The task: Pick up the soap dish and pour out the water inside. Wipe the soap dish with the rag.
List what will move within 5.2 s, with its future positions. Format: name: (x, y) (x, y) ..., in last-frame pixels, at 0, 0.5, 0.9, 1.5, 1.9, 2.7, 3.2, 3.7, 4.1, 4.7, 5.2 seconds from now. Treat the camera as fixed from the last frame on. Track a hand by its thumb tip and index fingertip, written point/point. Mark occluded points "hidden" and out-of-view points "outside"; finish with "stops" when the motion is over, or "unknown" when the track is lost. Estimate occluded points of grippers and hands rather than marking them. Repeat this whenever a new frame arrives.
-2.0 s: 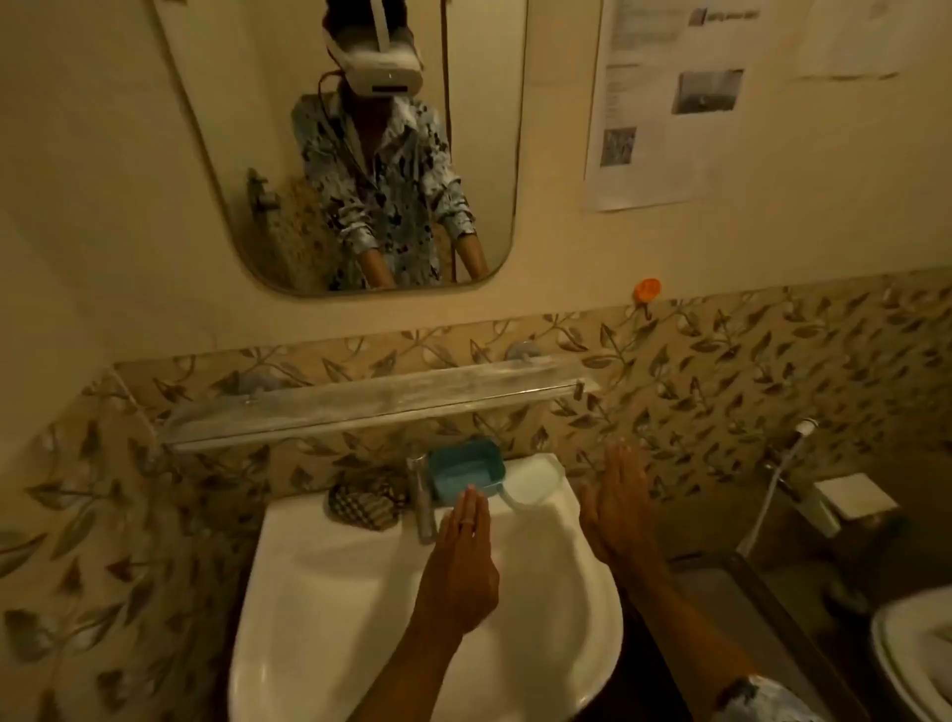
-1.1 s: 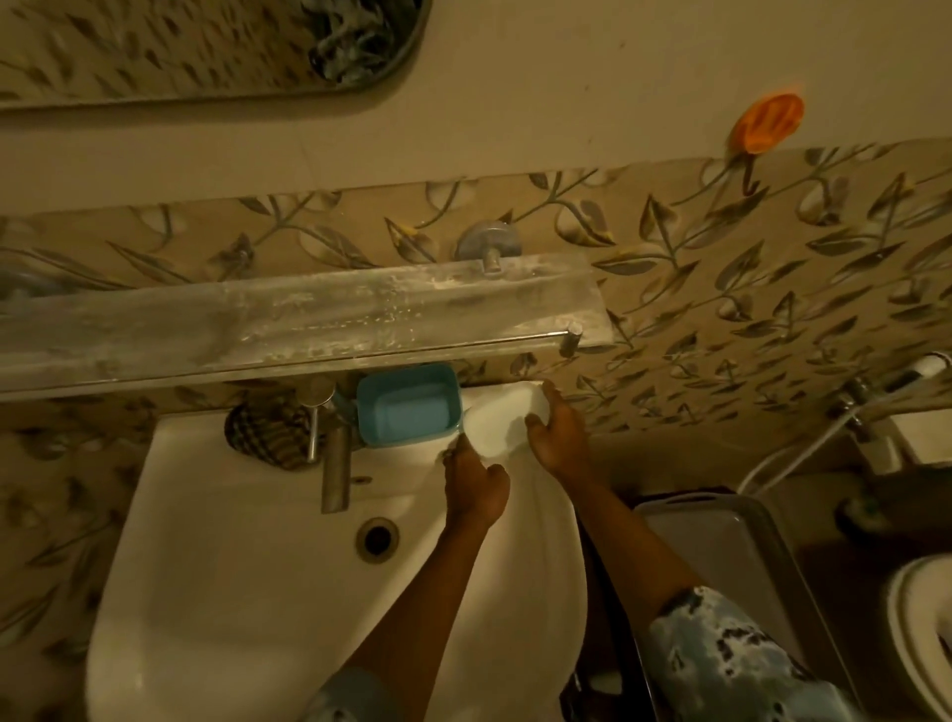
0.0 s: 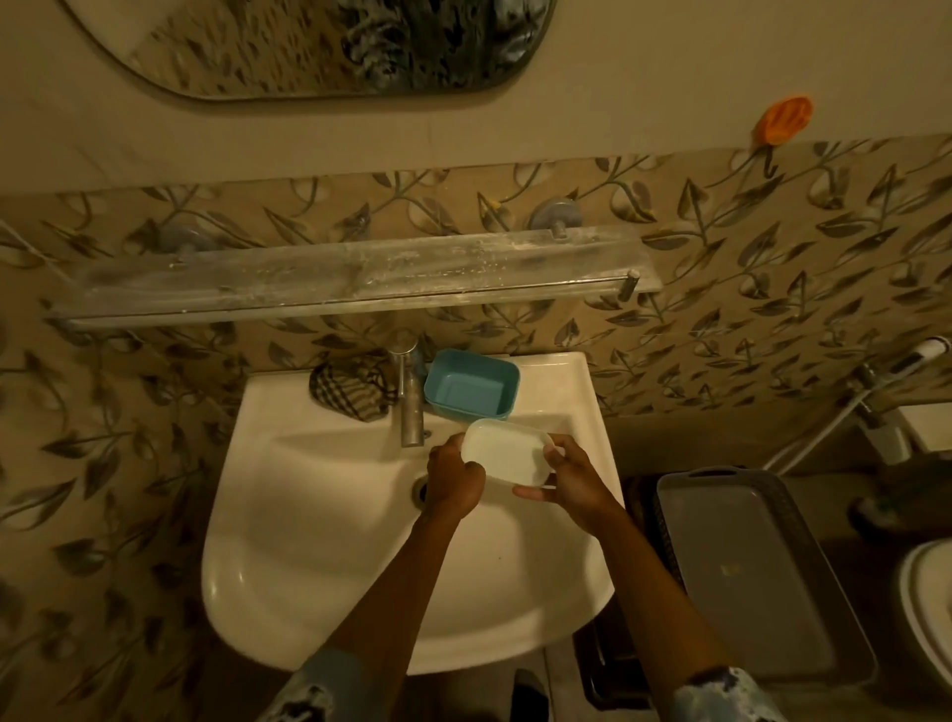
white soap dish: (507, 451) (521, 436) (523, 442) (513, 440) (514, 440) (502, 403) (489, 422) (498, 458) (482, 443) (499, 498) (537, 507)
left hand: (473, 468)/(472, 435) (472, 428)/(472, 409) (464, 443)/(474, 441) (392, 545)/(394, 528) (386, 540)/(391, 524) (382, 529)/(390, 500) (397, 475)/(409, 451) (411, 465)/(423, 445) (442, 427)/(454, 427) (463, 464)/(468, 447) (352, 418)/(348, 374)
right hand: (538, 446)/(534, 437) (550, 430)/(543, 417) (550, 437)/(544, 421) (546, 431)/(539, 412) (547, 430)/(540, 406) (531, 417)/(522, 372) (517, 453)/(501, 405) (527, 485)/(500, 430) (515, 487)/(489, 436) (510, 482)/(507, 465) (553, 495)/(525, 483)

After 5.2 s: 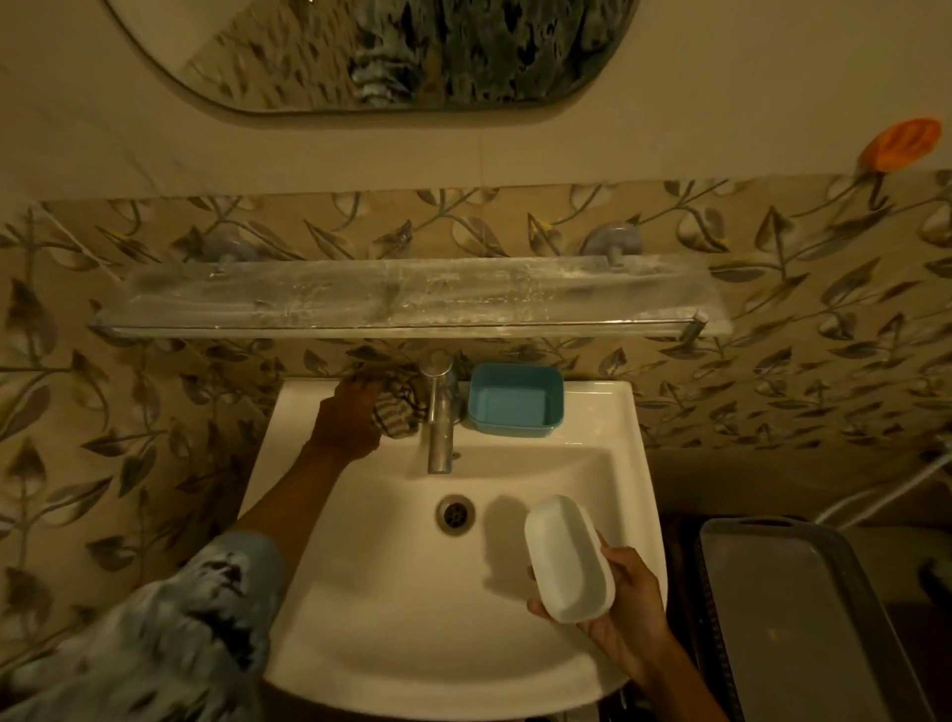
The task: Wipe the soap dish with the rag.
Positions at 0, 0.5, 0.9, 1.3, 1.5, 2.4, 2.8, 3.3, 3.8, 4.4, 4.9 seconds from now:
white soap dish: (568, 558) (569, 534) (531, 563) (548, 553) (542, 600) (543, 608) (592, 559) (609, 622) (599, 552) (583, 595) (599, 541)
checkered rag: (390, 406) (372, 436) (497, 504) (553, 592) (539, 539) (526, 556) (612, 667) (586, 563) (587, 590) (572, 534) (515, 650)
left hand: (381, 434)/(380, 387) (378, 437)/(363, 436) (518, 519)/(515, 498) (532, 611)/(552, 599) (507, 569)/(544, 540) (523, 521)/(543, 526) (593, 681)/(633, 658) (554, 599)/(603, 566) (590, 595)/(594, 536) (547, 619)/(585, 569) (509, 599)/(548, 574)
right hand: (587, 549)/(556, 526) (591, 505)/(549, 502) (531, 515)/(496, 513) (567, 529)/(507, 532) (564, 533)/(534, 524) (540, 566)/(539, 513) (611, 541)/(563, 539) (625, 545)/(575, 521) (627, 519)/(569, 506) (617, 538)/(571, 502) (608, 504)/(577, 471)

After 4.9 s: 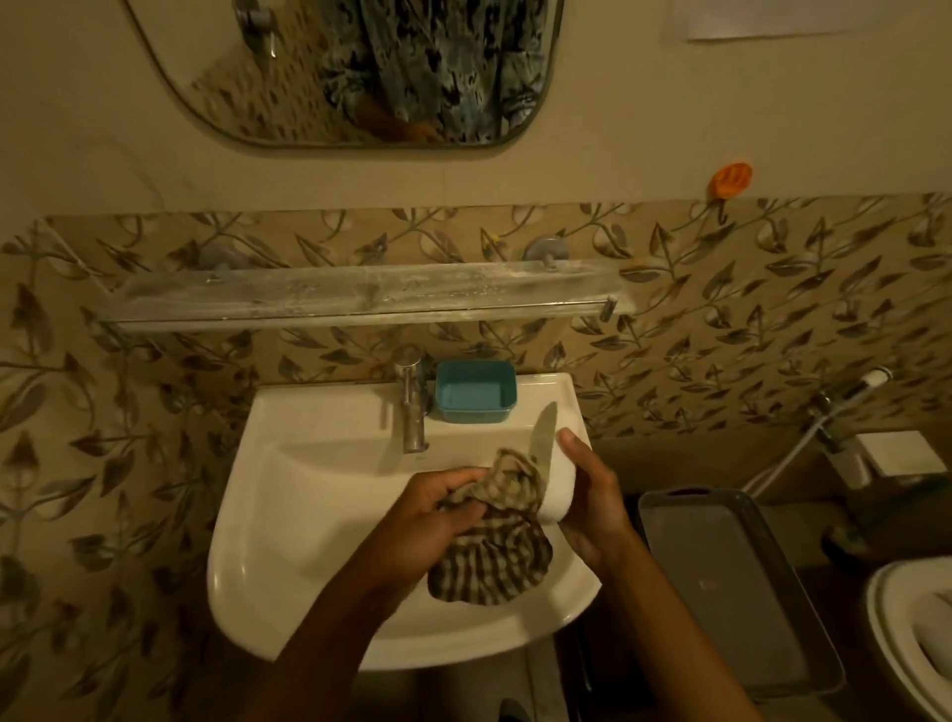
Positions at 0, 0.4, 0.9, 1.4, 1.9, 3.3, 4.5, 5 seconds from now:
white soap dish: (550, 464) (514, 492) (527, 518) (522, 542) (502, 471) (458, 460) (417, 426) (460, 466)
checkered rag: (494, 536) (516, 498) (503, 494) (470, 499) (436, 517) (405, 477) (453, 421) (433, 432)
left hand: (486, 502)/(515, 476) (503, 519)/(514, 452) (484, 509)/(491, 447) (462, 485)/(472, 443) (444, 490)/(438, 443) (401, 449)/(407, 427) (486, 468)/(503, 420) (451, 467)/(472, 438)
right hand: (555, 427)/(531, 421) (519, 477)/(496, 484) (527, 450)/(494, 453) (506, 446)/(500, 482) (539, 443)/(518, 436) (488, 449)/(477, 440) (481, 433)/(459, 422) (481, 449)/(473, 425)

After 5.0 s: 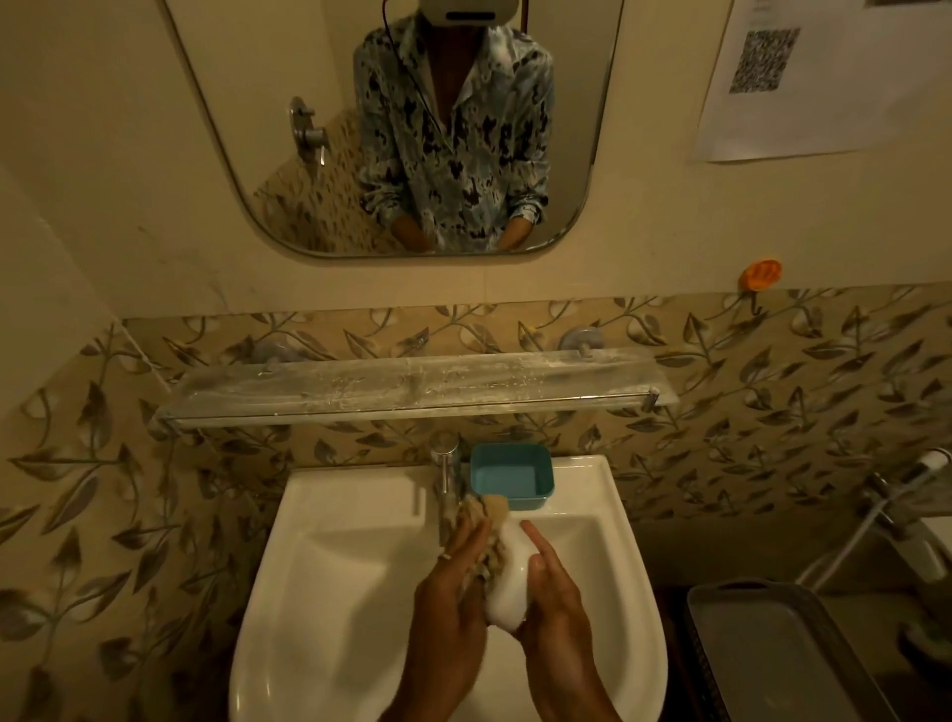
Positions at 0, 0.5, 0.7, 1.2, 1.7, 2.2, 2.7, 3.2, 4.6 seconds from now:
white soap dish: (507, 573) (507, 587) (481, 555) (509, 592) (521, 599) (526, 583) (527, 575) (462, 553) (368, 371)
checkered rag: (480, 536) (492, 548) (533, 582) (485, 578) (518, 573) (370, 509) (401, 494) (387, 489) (387, 489)
left hand: (497, 572)/(520, 541) (487, 542)/(492, 497) (562, 623)/(584, 581) (481, 574)/(485, 534) (506, 569)/(532, 520) (372, 473)/(375, 486) (415, 465)/(381, 471) (406, 504)/(423, 507) (347, 400)/(327, 374)
right hand: (529, 554)/(518, 525) (524, 579)/(509, 565) (538, 569)/(508, 566) (528, 586)/(512, 557) (524, 580)/(507, 567) (558, 583)/(539, 565) (551, 589)/(534, 569) (478, 557)/(465, 543) (387, 397)/(403, 340)

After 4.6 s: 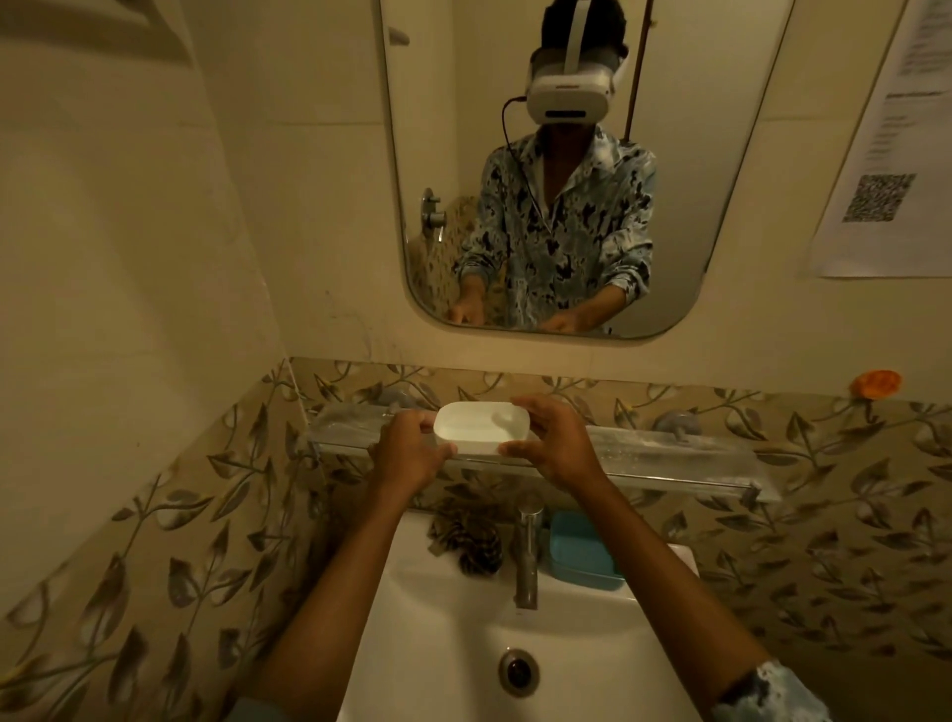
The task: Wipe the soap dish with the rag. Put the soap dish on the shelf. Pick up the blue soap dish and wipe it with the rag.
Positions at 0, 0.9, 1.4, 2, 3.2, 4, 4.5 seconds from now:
checkered rag: (466, 539) (466, 539) (479, 545) (467, 566) (561, 577) (572, 571) (566, 658)
blue soap dish: (583, 549) (583, 549) (583, 549) (588, 564) (584, 634) (572, 660) (565, 610)
left hand: (460, 449)/(445, 423) (397, 525)/(399, 508) (495, 576)/(471, 524) (486, 549)/(467, 552) (586, 578)/(601, 556) (571, 573)/(589, 548) (563, 666)/(584, 624)
right hand: (497, 451)/(513, 402) (619, 550)/(616, 539) (602, 598)/(599, 557) (609, 560)/(606, 576) (593, 626)/(578, 588) (596, 660)/(578, 624) (588, 621)/(563, 592)

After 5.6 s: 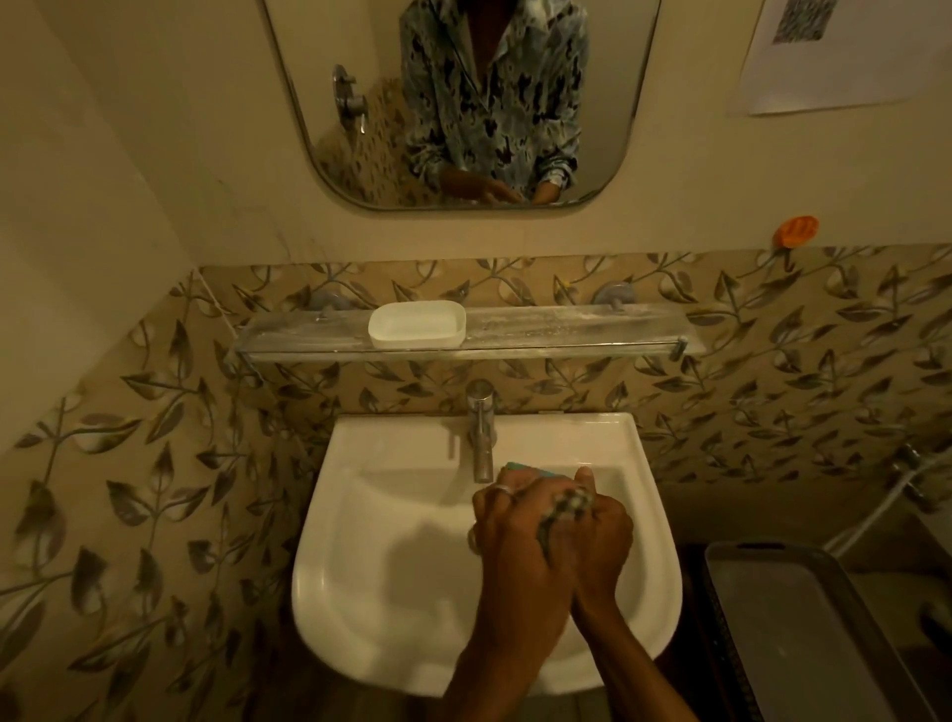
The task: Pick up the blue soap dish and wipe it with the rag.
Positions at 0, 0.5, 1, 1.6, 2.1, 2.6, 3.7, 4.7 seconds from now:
checkered rag: (561, 514) (576, 518) (493, 482) (473, 514) (536, 486) (514, 468) (494, 551) (504, 458)
blue soap dish: (530, 484) (522, 479) (549, 525) (537, 511) (559, 513) (561, 514) (539, 502) (558, 506)
left hand: (570, 497)/(567, 472) (577, 510)/(582, 481) (495, 458)/(509, 447) (454, 471)/(459, 448) (531, 473)/(533, 450) (519, 454)/(518, 434) (505, 486)/(491, 467) (510, 425)/(518, 414)
right hand: (565, 483)/(543, 523) (584, 475)/(559, 525) (609, 483)/(570, 521) (585, 470)/(573, 492) (589, 465)/(568, 500) (595, 468)/(576, 504) (600, 444)/(559, 500) (624, 462)/(575, 507)

